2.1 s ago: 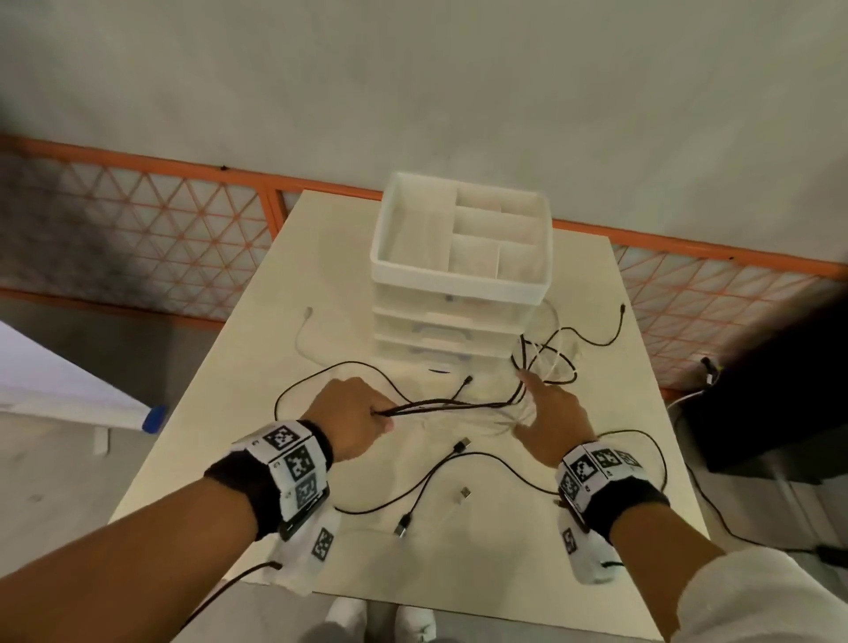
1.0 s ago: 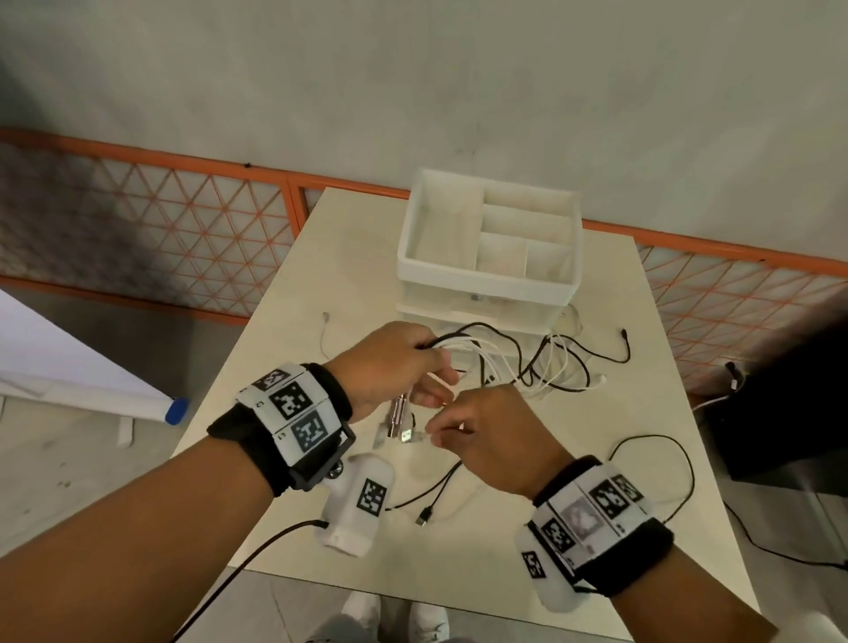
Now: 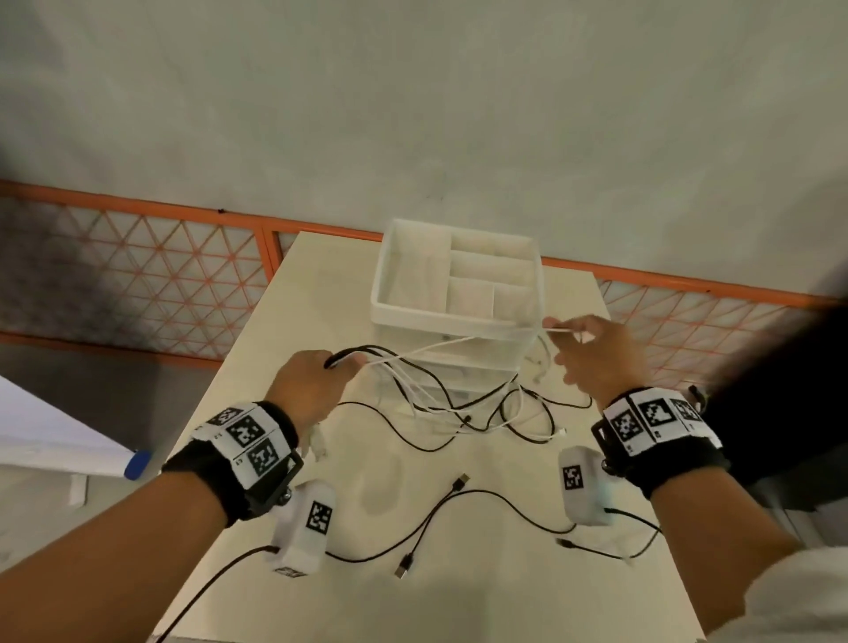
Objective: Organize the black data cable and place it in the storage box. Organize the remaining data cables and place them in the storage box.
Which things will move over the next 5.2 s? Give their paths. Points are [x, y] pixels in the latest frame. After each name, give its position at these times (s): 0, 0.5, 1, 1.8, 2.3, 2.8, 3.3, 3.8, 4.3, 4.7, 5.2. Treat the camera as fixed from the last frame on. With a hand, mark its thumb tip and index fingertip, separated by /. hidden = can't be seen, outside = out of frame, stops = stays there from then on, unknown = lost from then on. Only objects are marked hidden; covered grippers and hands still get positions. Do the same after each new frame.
bundle of black and white cables: [437, 391] [451, 398] [455, 409] [514, 426] [511, 443] [502, 445] [506, 438] [504, 436] [481, 410] [471, 399] [473, 374]
black data cable: [537, 524] [537, 524] [537, 524] [537, 524] [535, 530] [523, 537] [607, 482] [610, 477] hidden hidden hidden
black data cable: [371, 555] [371, 555] [371, 555] [371, 555] [371, 555] [371, 555] [280, 457] [283, 481] [487, 550] [418, 605] [431, 571]
left hand: [363, 349]/[335, 386] [391, 371]/[359, 389] [421, 380]/[405, 410] [399, 508]/[403, 513] [420, 539]/[420, 523] [448, 444]/[456, 440] [419, 521]/[407, 504] [418, 507]/[402, 498] [483, 450]/[470, 436] [389, 322]/[376, 354] [470, 322]/[458, 370]
right hand: [543, 308]/[552, 333] [540, 367]/[542, 354] [492, 407]/[477, 367] [492, 432]/[492, 456] [479, 445]/[471, 461] [462, 448]/[453, 470] [476, 442]/[490, 464] [482, 438]/[488, 455] [456, 398]/[451, 425] [455, 404]/[469, 424] [448, 384]/[458, 396]

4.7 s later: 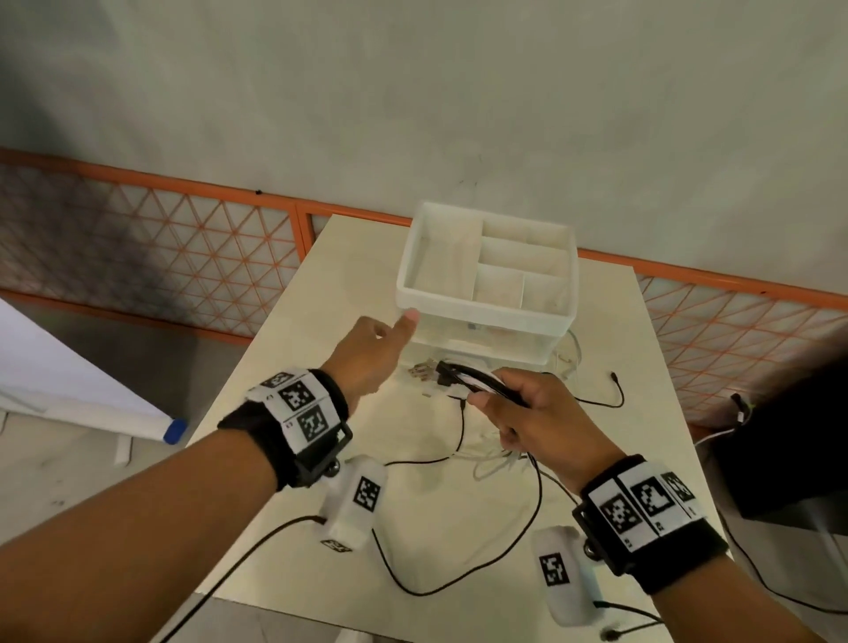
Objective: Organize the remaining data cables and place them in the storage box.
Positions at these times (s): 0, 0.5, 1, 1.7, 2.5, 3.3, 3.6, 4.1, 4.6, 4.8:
bundle of black and white cables: [493, 390] [496, 364] [495, 353] [472, 339] [526, 277] [488, 265] [492, 274] [479, 295] [488, 342] [475, 347]
black data cable: [424, 593] [437, 560] [451, 538] [459, 528] hidden hidden hidden hidden hidden hidden
left hand: [413, 307]/[399, 339] [496, 310]/[481, 359] [494, 316]/[479, 328] [430, 305]/[411, 311] [480, 253]/[475, 289] [393, 212]/[393, 232] [423, 151]/[414, 184] [409, 178]/[371, 221] [480, 252]/[481, 288] [468, 267]/[483, 292]
right hand: [476, 395]/[489, 415] [470, 373]/[479, 386] [470, 360]/[476, 341] [486, 368]/[490, 373] [585, 274]/[601, 273] [610, 327]/[612, 363] [571, 415]/[566, 431] [554, 463]/[558, 427] [487, 296]/[501, 293] [473, 323]/[493, 321]

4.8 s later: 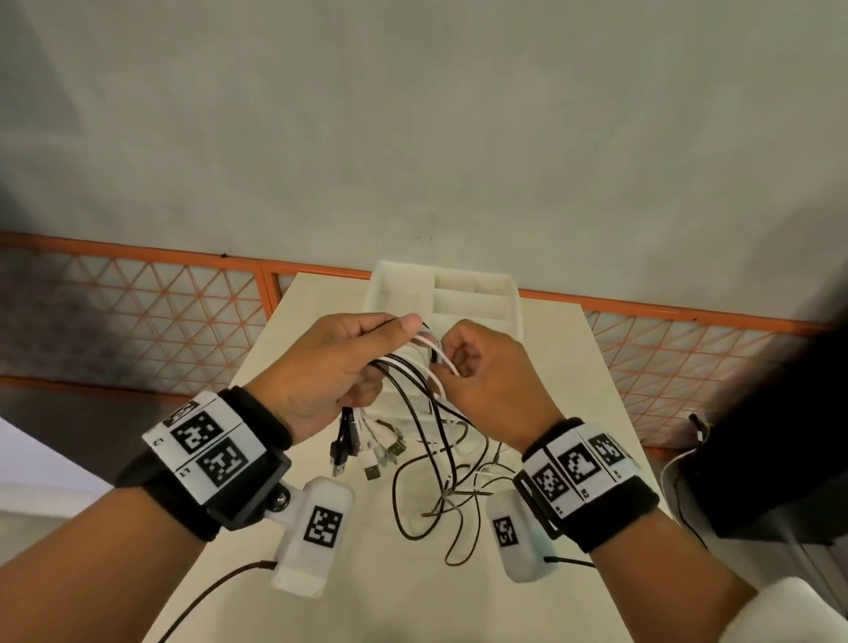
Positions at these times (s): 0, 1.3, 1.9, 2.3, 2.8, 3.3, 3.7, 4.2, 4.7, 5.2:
bundle of black and white cables: [427, 391] [424, 351] [407, 358] [440, 403] [444, 421] [444, 442] [434, 376] [436, 361] [420, 308] [444, 344]
left hand: [412, 323]/[429, 342] [339, 242]/[331, 282] [289, 255]/[287, 276] [376, 295]/[375, 331] [390, 350]/[371, 381] [387, 367]/[362, 398] [371, 268]/[362, 290] [424, 265]/[429, 303] [317, 212]/[318, 248] [346, 255]/[359, 275]
right hand: [425, 369]/[442, 366] [594, 292]/[557, 311] [563, 413]/[571, 441] [593, 280]/[575, 290] [549, 298]/[546, 293] [582, 223]/[581, 221] [552, 407]/[564, 369] [412, 357]/[447, 252] [521, 397]/[523, 405] [570, 409]/[566, 368]

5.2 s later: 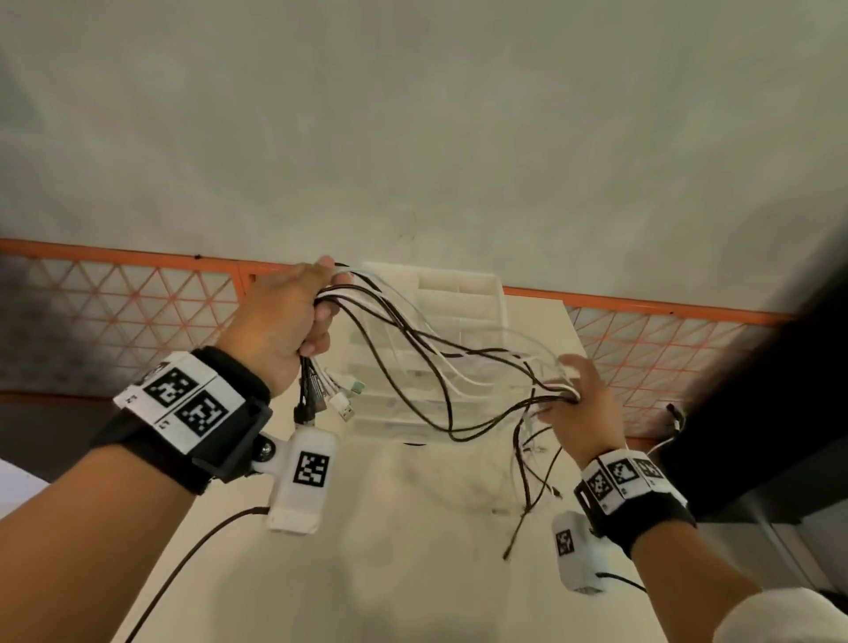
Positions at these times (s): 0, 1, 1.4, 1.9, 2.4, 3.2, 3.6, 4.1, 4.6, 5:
bundle of black and white cables: [431, 347] [415, 334] [403, 321] [427, 358] [476, 311] [431, 329] [442, 311] [415, 324] [416, 337] [401, 343]
left hand: [327, 259]/[342, 279] [381, 246]/[393, 286] [334, 244]/[335, 292] [331, 371]/[356, 428] [457, 263]/[460, 303] [400, 254]/[399, 275] [384, 272]/[373, 304] [367, 236]/[374, 273] [381, 245]/[386, 282] [386, 235]/[390, 274]
right hand: [556, 408]/[552, 367] [413, 340]/[416, 276] [455, 374]/[448, 371] [512, 317]/[527, 293] [475, 349]/[512, 364] [492, 454]/[503, 466] [526, 373]/[530, 375] [497, 466]/[516, 477] [507, 490]/[494, 443] [422, 437]/[419, 439]

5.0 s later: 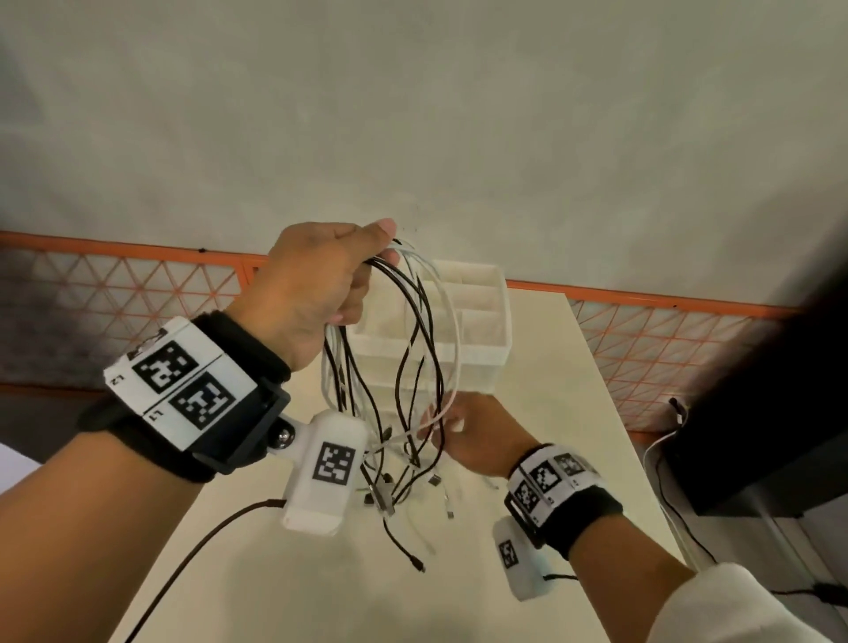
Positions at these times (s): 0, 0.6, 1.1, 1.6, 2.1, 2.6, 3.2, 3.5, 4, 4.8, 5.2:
bundle of black and white cables: [404, 331] [393, 341] [393, 330] [424, 379] [465, 341] [471, 340] [468, 438] [479, 440] [446, 378] [450, 408] [452, 407]
left hand: [390, 222]/[394, 261] [354, 241]/[363, 275] [372, 219]/[382, 255] [466, 299]/[447, 334] [427, 346]/[409, 388] [382, 363]/[362, 436] [408, 383]/[353, 405] [443, 385]/[401, 424] [404, 401]/[398, 420] [419, 357]/[425, 395] [420, 333]/[440, 381]
right hand: [425, 425]/[422, 427] [515, 371]/[507, 398] [551, 440]/[538, 430] [424, 334]/[434, 322] [554, 328]/[555, 349] [572, 294]/[559, 278] [553, 484]/[536, 469] [531, 409]/[521, 379] [475, 387]/[472, 395] [429, 413]/[433, 407] [428, 413]/[442, 419]

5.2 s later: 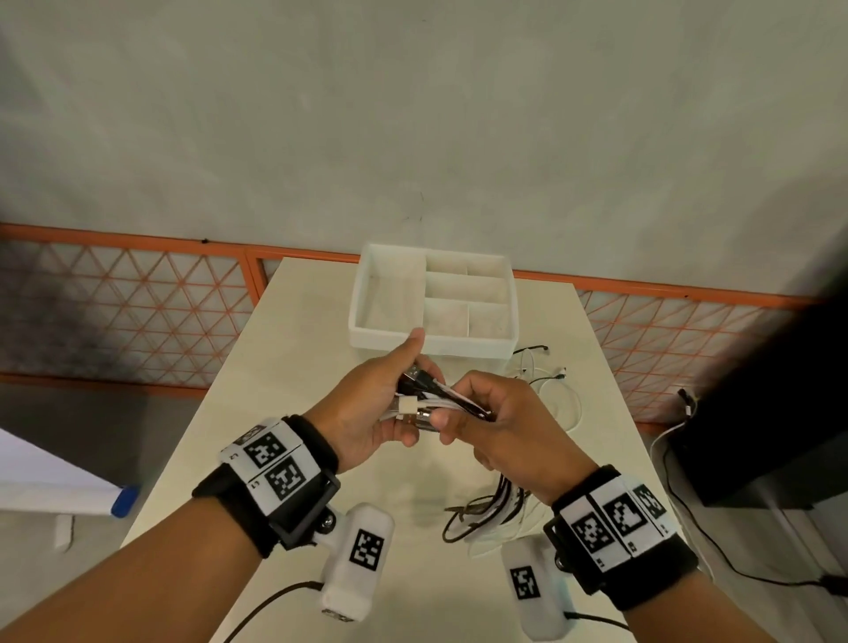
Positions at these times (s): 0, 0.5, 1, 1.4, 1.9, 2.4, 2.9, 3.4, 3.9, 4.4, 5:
bundle of black and white cables: [457, 404] [456, 421] [466, 417] [457, 398] [467, 399] [459, 365] [471, 367] [456, 316] [439, 396] [441, 395] [389, 362]
left hand: [423, 328]/[444, 377] [466, 351]/[463, 381] [436, 368]/[440, 386] [420, 351]/[418, 365] [471, 338]/[477, 403] [433, 332]/[414, 389] [439, 344]/[431, 392] [463, 310]/[451, 355] [467, 377]/[452, 401] [466, 402]/[459, 405] [424, 305]/[419, 330]
right hand: [432, 410]/[447, 417] [416, 423]/[412, 390] [436, 390]/[450, 396] [427, 408]/[445, 408] [432, 393]/[421, 389] [484, 375]/[475, 350] [493, 373]/[477, 365] [495, 354]/[472, 337] [473, 362]/[459, 294] [472, 358]/[433, 340] [415, 439]/[431, 454]

